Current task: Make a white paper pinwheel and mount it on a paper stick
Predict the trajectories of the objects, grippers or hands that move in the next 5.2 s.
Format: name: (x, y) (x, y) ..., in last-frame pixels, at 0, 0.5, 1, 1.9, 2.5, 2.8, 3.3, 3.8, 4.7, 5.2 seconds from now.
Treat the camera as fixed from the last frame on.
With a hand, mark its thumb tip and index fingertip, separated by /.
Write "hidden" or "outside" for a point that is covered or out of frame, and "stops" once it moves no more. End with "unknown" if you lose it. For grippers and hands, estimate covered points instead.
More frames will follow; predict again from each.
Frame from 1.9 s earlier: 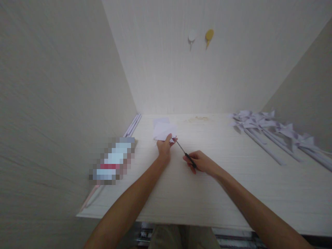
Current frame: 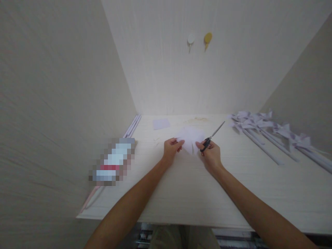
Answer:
black-handled scissors: (211, 138) (208, 138) (206, 139) (201, 141) (201, 140) (201, 140) (202, 140) (202, 140) (186, 152) (185, 152)
white paper square with slits: (190, 138) (187, 137) (185, 138) (181, 134) (183, 134) (184, 134) (183, 135) (183, 137) (163, 136) (163, 136)
left hand: (185, 141)/(182, 144) (190, 144)/(185, 147) (191, 145)/(188, 146) (185, 140)/(182, 144) (187, 141)/(184, 144) (187, 141)/(184, 143) (188, 141)/(185, 143) (189, 142)/(186, 143) (169, 134)/(169, 135) (171, 135)/(170, 135)
right hand: (196, 142)/(202, 146) (194, 143)/(199, 147) (193, 143)/(198, 147) (186, 150)/(192, 149) (187, 147)/(194, 149) (188, 147)/(194, 148) (188, 147)/(194, 148) (189, 147)/(195, 149) (184, 154)/(187, 165) (183, 155)/(187, 165)

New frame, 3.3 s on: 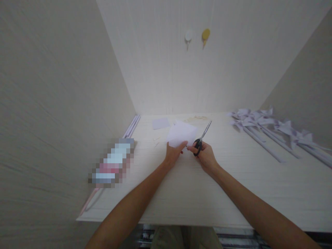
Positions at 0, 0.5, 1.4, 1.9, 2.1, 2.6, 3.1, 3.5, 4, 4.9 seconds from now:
black-handled scissors: (201, 139) (201, 139) (185, 151) (185, 151) (185, 151) (185, 151) (202, 139) (209, 137) (206, 137) (201, 139)
white paper square with slits: (183, 134) (183, 136) (162, 136) (163, 136) (162, 136) (163, 135) (171, 130) (188, 137) (185, 137) (178, 135)
left hand: (187, 141)/(185, 143) (188, 142)/(186, 143) (169, 134)/(169, 135) (170, 134)/(169, 135) (170, 134)/(169, 135) (170, 134)/(168, 133) (177, 137)/(175, 136) (182, 139)/(180, 136) (190, 144)/(187, 145) (184, 140)/(179, 138)
right hand: (188, 146)/(194, 147) (189, 146)/(194, 148) (184, 153)/(187, 164) (183, 155)/(187, 164) (183, 155)/(188, 165) (183, 153)/(188, 164) (191, 142)/(192, 148) (194, 142)/(200, 145) (192, 143)/(197, 146) (189, 147)/(193, 147)

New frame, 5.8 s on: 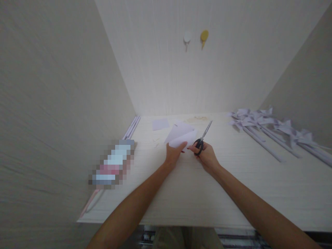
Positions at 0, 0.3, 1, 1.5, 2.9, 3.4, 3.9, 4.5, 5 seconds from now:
black-handled scissors: (202, 139) (202, 139) (203, 139) (186, 150) (185, 153) (185, 154) (185, 153) (184, 155) (190, 144)
white paper square with slits: (181, 135) (181, 135) (183, 135) (162, 132) stops
left hand: (187, 142)/(183, 140) (187, 142)/(183, 140) (189, 143)/(187, 142) (171, 136)/(171, 136) (170, 136)/(170, 136) (171, 136)/(170, 136) (171, 136)/(170, 136) (170, 136)/(170, 136) (172, 136)/(173, 138)
right hand: (189, 146)/(195, 148) (188, 147)/(194, 148) (188, 147)/(195, 148) (184, 151)/(186, 162) (182, 157)/(187, 166) (181, 156)/(188, 166) (182, 156)/(189, 165) (183, 161)/(188, 167) (186, 149)/(186, 154)

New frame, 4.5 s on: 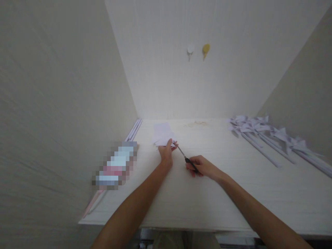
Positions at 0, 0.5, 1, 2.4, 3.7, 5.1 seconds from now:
black-handled scissors: (186, 158) (192, 147) (193, 125) (186, 126) stops
white paper square with slits: (165, 138) (165, 138) (168, 137) (171, 137) (179, 137) (177, 139)
left hand: (172, 139)/(172, 140) (174, 140)/(175, 141) (176, 140)/(178, 141) (178, 141)/(181, 143) (186, 143)/(186, 145) (184, 143)/(182, 144)
right hand: (185, 164)/(189, 170) (188, 152)/(188, 157) (195, 129)/(196, 131) (189, 127)/(190, 127) (189, 143)/(188, 150) (190, 146)/(189, 148)

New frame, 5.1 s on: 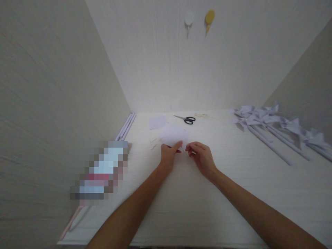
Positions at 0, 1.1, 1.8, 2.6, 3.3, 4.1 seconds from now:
white paper square with slits: (174, 136) (175, 137) (173, 137) (177, 136) (176, 137) (183, 138)
right hand: (189, 145)/(188, 147) (183, 152)/(185, 152) (183, 152)/(185, 152) (184, 148)/(188, 154) (182, 151)/(186, 155) (197, 138)/(200, 146)

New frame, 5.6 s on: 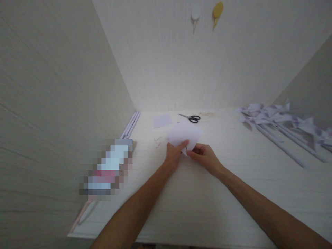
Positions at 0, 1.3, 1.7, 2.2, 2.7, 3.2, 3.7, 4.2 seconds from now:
white paper square with slits: (185, 136) (183, 135) (184, 136) (185, 136) (186, 136) (188, 135) (185, 133) (192, 139)
left hand: (188, 141)/(185, 135) (188, 140)/(184, 134) (189, 140)/(186, 136) (189, 141)/(186, 137) (190, 140)/(187, 136) (187, 139)/(185, 141) (181, 137)/(179, 137) (197, 147)/(193, 142)
right hand: (187, 152)/(188, 153) (188, 149)/(190, 153) (188, 148)/(190, 153) (186, 151)/(192, 157) (185, 150)/(186, 155) (186, 149)/(186, 154) (191, 145)/(193, 150) (201, 138)/(204, 143)

